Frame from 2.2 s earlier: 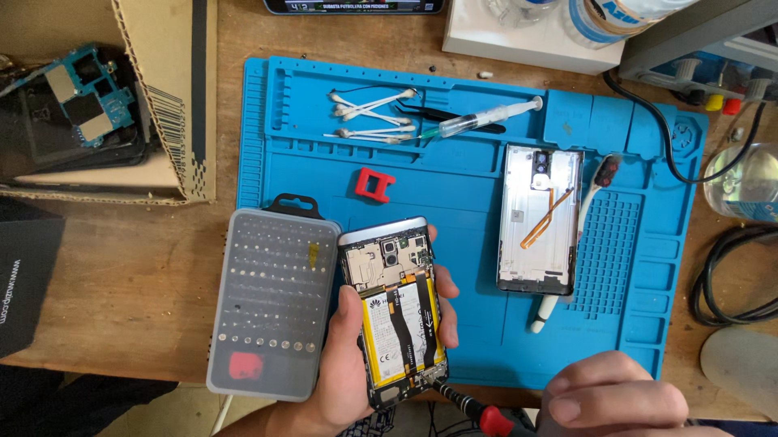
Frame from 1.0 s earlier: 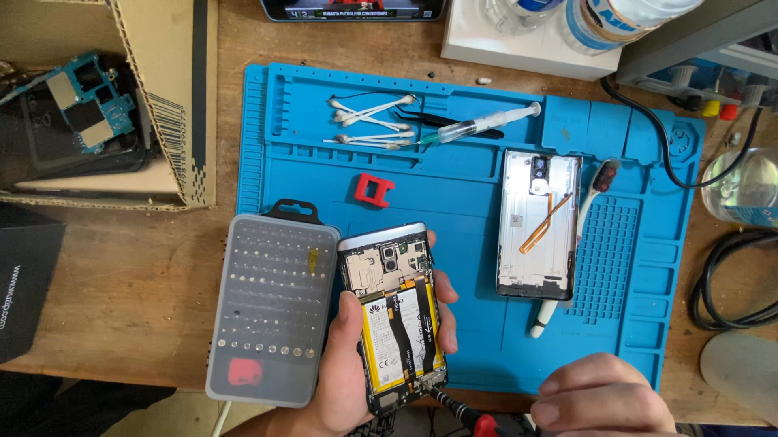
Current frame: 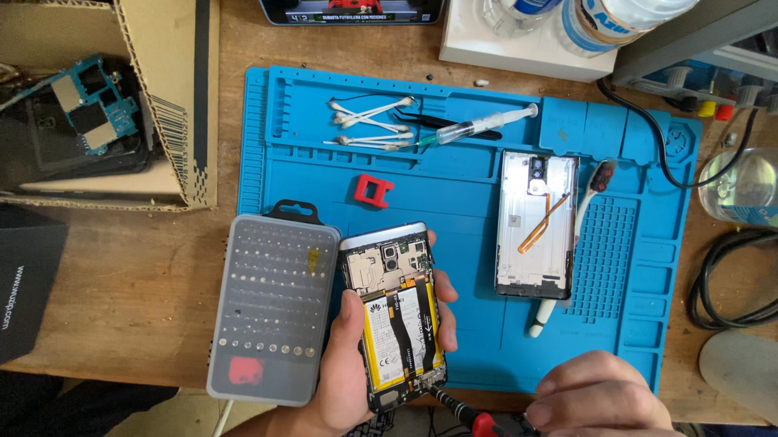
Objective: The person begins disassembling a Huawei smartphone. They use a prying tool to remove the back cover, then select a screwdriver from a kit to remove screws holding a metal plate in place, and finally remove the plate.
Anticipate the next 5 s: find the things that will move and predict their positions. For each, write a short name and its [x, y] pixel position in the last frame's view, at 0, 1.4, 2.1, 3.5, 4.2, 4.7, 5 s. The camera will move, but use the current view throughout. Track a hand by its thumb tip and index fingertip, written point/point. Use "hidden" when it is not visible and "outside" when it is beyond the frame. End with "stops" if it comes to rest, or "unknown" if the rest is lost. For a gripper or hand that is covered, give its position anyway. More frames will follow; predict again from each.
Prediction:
red and black precision screwdriver: [498, 430] outside [586, 424] outside outside outside outside
left hand: [348, 292]/[429, 239] [348, 285]/[427, 244] [353, 292]/[430, 249] [366, 292]/[437, 274] [347, 287]/[429, 274] stops
right hand: outside/[536, 436] outside outside outside outside outside outside

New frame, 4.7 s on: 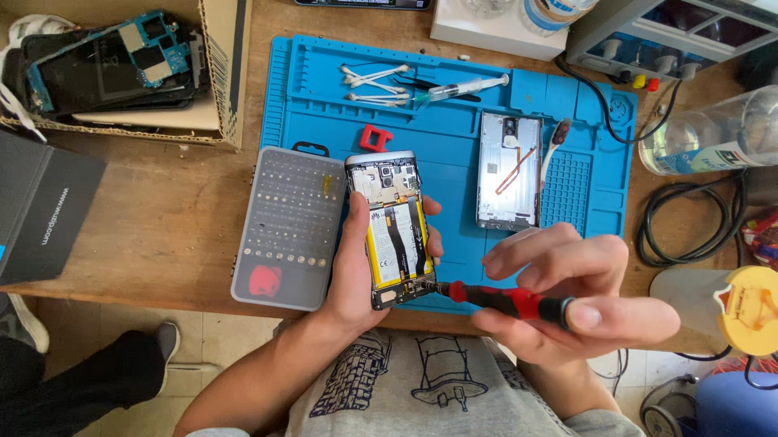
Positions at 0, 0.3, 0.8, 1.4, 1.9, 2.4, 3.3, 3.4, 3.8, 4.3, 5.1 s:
opened Huawei smartphone with exposed battery: [391, 229] [392, 230] [391, 230] [389, 225] [380, 214] [378, 215] [381, 219] stops
red and black precision screwdriver: [501, 301] [505, 298] [507, 310] [481, 296] [478, 304] [474, 286] [475, 274] [474, 274] [478, 279] [480, 279] [495, 276]
right hand: [477, 308]/[585, 312] [483, 336]/[591, 308] [511, 332]/[603, 339] [489, 327]/[492, 276] [498, 321]/[485, 308] [489, 293]/[486, 281] [505, 288]/[487, 266] [505, 278]/[491, 263] [488, 314]/[483, 279] [497, 298]/[500, 274] [492, 317]/[517, 256]

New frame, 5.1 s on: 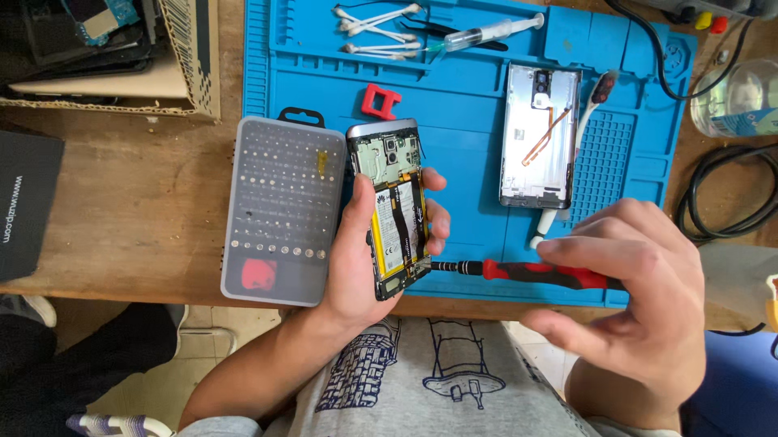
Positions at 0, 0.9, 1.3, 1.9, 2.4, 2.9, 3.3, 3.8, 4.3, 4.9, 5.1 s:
right hand: [522, 319]/[553, 249] [552, 283]/[547, 259] [545, 298]/[546, 256] [557, 259]/[553, 221] [534, 302]/[545, 255] [520, 286]/[543, 253] [533, 283]/[538, 261] [539, 265]/[546, 244] [542, 291]/[548, 269] [542, 285]/[547, 255] [550, 325]/[543, 265]

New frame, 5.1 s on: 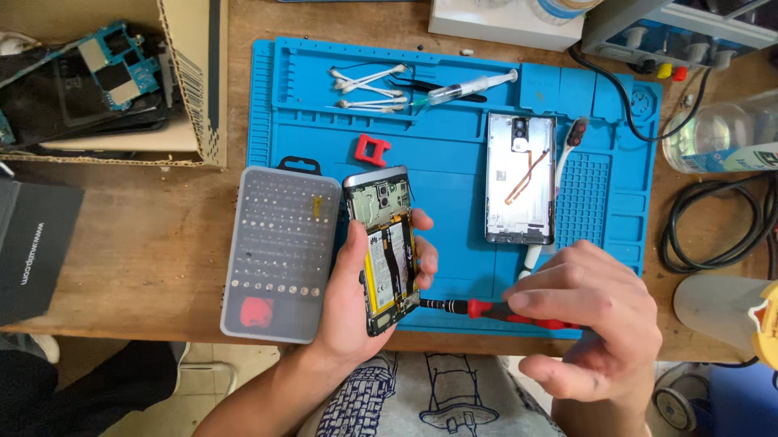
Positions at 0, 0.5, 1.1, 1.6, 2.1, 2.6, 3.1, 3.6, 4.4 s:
opened Huawei smartphone with exposed battery: [384, 250] [385, 249] [386, 251] [386, 251] [386, 251] [385, 251] [430, 255] [439, 249] [439, 249]
red and black precision screwdriver: [503, 312] [507, 301] [506, 300] [506, 301] [506, 304] [505, 301] [580, 320] [593, 281] [574, 281]
left hand: [355, 223]/[415, 213] [360, 222]/[422, 213] [362, 224]/[427, 217] [362, 224]/[428, 217] [361, 223]/[428, 216] [359, 224]/[429, 221] [413, 232]/[457, 195] [443, 270]/[398, 158] [230, 34]/outside
right hand: [527, 363]/[520, 304] [523, 315]/[529, 287] [517, 302]/[533, 285] [516, 312]/[533, 289] [511, 313]/[530, 294] [512, 306]/[529, 288] [603, 318]/[624, 304] [629, 281]/[646, 270] [593, 277]/[604, 264]

